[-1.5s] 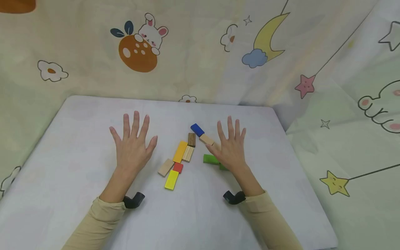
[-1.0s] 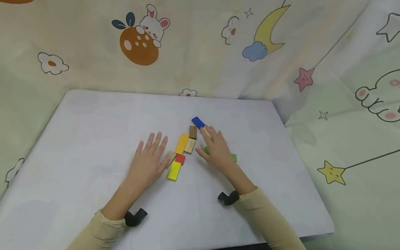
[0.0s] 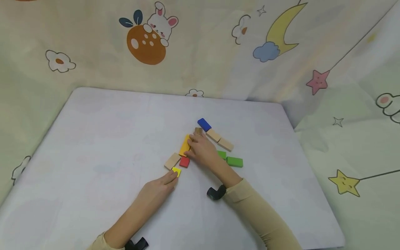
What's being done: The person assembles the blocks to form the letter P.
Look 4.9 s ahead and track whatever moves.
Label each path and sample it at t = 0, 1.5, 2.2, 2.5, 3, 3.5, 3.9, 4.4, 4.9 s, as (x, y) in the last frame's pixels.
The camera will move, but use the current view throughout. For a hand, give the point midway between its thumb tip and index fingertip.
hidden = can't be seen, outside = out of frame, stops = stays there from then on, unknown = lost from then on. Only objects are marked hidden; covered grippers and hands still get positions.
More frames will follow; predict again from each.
yellow block: (176, 172) (154, 130) (166, 120) (167, 122) (168, 124) stops
long orange block: (185, 145) (174, 137) (169, 142) (167, 143) (166, 141) (166, 142) (167, 142) stops
left hand: (175, 184) (157, 134) (167, 124) (167, 124) (167, 127) (168, 126) (169, 130) stops
right hand: (187, 148) (175, 139) (170, 145) (167, 146) (167, 145) (167, 145) (167, 145) (178, 141) (168, 165)

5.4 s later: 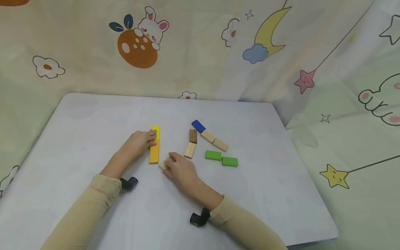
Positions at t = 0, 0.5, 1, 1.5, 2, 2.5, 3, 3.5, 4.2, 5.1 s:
yellow block: (156, 133) (156, 137) (157, 143) stops
long orange block: (154, 152) (154, 158) (155, 164) stops
plain light wood block: (165, 165) (172, 151) (172, 140) (168, 133) (163, 132) (161, 132) stops
left hand: (157, 139) (156, 144) (158, 150) (160, 153) (160, 153) (160, 153) (160, 153) (160, 153) (160, 152) (161, 149)
right hand: (165, 168) (172, 157) (174, 142) (170, 134) (165, 132) (163, 131) stops

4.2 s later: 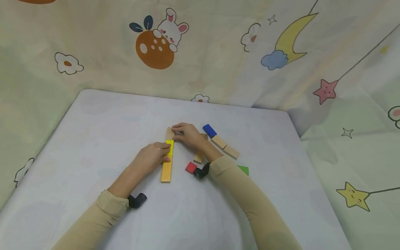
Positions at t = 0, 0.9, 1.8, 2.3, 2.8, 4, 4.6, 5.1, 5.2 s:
striped pale wood block: (199, 157) (199, 157) (199, 157) (204, 157) (193, 154) (171, 117) (170, 120) stops
right hand: (172, 133) (173, 134) (194, 150) (201, 160) (192, 157) (173, 120) (172, 123) stops

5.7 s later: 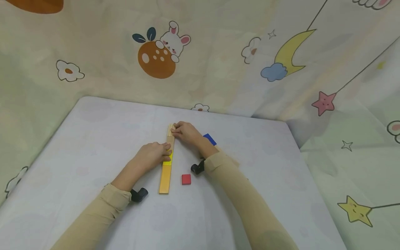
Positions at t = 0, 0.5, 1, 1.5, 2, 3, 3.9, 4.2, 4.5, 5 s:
dark brown wood block: (207, 151) (207, 151) (207, 151) (207, 151) (207, 151) (206, 152) (187, 128) (182, 120) (178, 118) (173, 118)
left hand: (172, 156) (171, 152) (172, 149) stops
right hand: (172, 133) (173, 133) (172, 132) (173, 130) (185, 131) (204, 154) (187, 130) (183, 121) (179, 118) (175, 119)

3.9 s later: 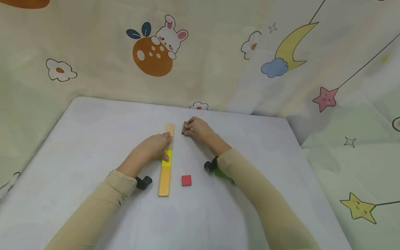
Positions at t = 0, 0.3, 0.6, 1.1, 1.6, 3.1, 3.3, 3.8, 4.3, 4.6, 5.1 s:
dark brown wood block: (186, 128) (181, 119) (177, 117) (172, 118) stops
blue block: (209, 140) (209, 140) (209, 140) (209, 140) (209, 140) (209, 140) (209, 140) (209, 140) (208, 138) (201, 131) (186, 120)
right hand: (186, 130) (181, 120) (178, 117) (173, 118) (171, 119) (172, 119) (175, 116) (202, 131) (210, 140) (204, 134) (189, 122)

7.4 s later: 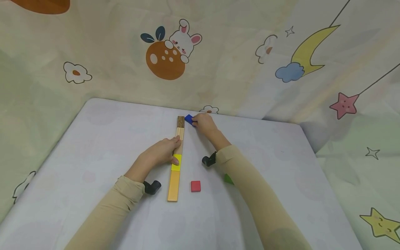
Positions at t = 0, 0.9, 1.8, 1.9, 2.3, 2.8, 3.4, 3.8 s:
plain light wood block: (229, 156) (229, 156) (229, 156) (229, 156) (229, 156) (229, 156) (227, 154) (219, 146)
right hand: (193, 121) (183, 122) (181, 124) (181, 124) (200, 124) (238, 158) (230, 158) (221, 150)

